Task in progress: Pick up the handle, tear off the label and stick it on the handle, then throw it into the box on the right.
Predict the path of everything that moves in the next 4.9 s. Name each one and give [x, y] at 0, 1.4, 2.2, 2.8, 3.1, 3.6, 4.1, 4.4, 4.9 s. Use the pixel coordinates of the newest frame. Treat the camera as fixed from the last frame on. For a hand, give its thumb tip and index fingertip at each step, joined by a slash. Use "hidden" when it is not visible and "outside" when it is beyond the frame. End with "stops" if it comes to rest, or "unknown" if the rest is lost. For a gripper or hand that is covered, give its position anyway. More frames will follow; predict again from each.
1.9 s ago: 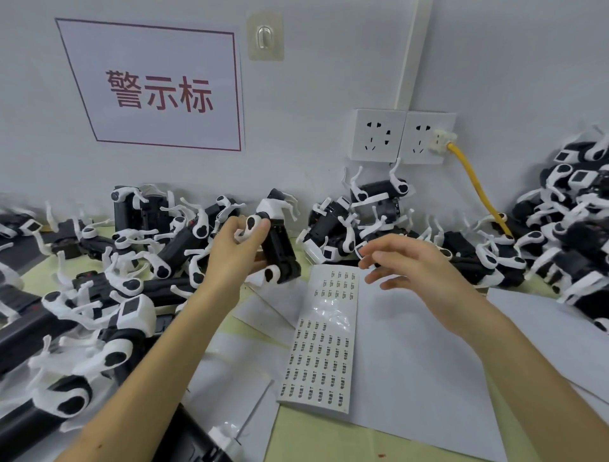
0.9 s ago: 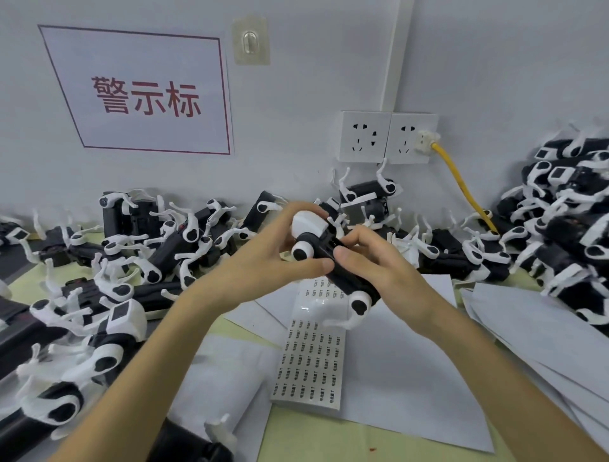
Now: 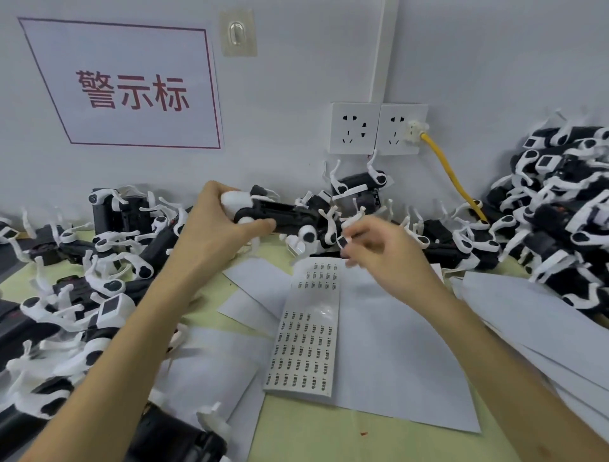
black and white plastic handle (robot dog shape): [274, 217] [239, 298] stops
white strip of printed labels: [306, 328] [314, 314] [320, 313] [342, 315] [334, 320] [326, 349] stops
small white sticker label: hidden hidden hidden hidden hidden [327, 247] [323, 239] [323, 238] [325, 231]
large white paper sheet: [400, 351] [400, 344] [399, 337] [393, 325] [412, 344] [415, 359] stops
left hand: [273, 219]/[243, 202] [306, 222]/[315, 253] [309, 236]/[316, 252] [316, 233]/[329, 247] [313, 253]/[322, 265] [321, 251]/[326, 253] [321, 243]/[306, 255] [317, 249]/[315, 257] [310, 238]/[327, 234]
right hand: [347, 246]/[343, 236] [366, 226]/[351, 212] [315, 248]/[315, 233] [323, 245]/[330, 245] [334, 241]/[330, 235] [342, 248]/[330, 247] [342, 239]/[325, 239] [342, 237]/[323, 230] [332, 230]/[329, 231]

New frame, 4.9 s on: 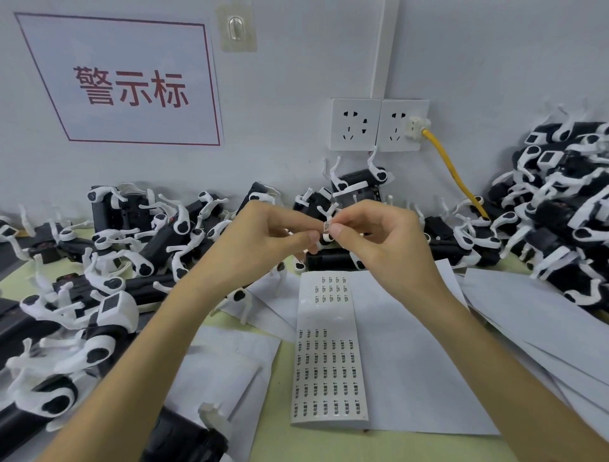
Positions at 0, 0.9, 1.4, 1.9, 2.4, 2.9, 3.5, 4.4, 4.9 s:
black and white plastic handle (robot dog shape): [238, 294] [255, 234] [308, 216] [321, 220] [323, 216] [324, 216] [323, 217] [322, 218] [310, 224]
small white sticker label: [326, 228] [330, 221] [326, 220] [332, 216] [333, 215] [334, 215] [333, 215] [332, 215] [328, 216]
left hand: [312, 235]/[328, 230] [274, 242]/[262, 213] [326, 227]/[304, 171] [334, 225]/[307, 167] [330, 220]/[302, 164] [330, 217]/[308, 163] [331, 215]/[321, 167] [333, 218]/[321, 169] [315, 197]/[320, 188]
right hand: [333, 226]/[330, 228] [333, 223]/[333, 227] [328, 216]/[324, 222] [335, 210]/[330, 215] [339, 209]/[332, 217] [340, 211]/[332, 216] [339, 212]/[333, 218] [338, 209]/[338, 221] [344, 209]/[340, 219]

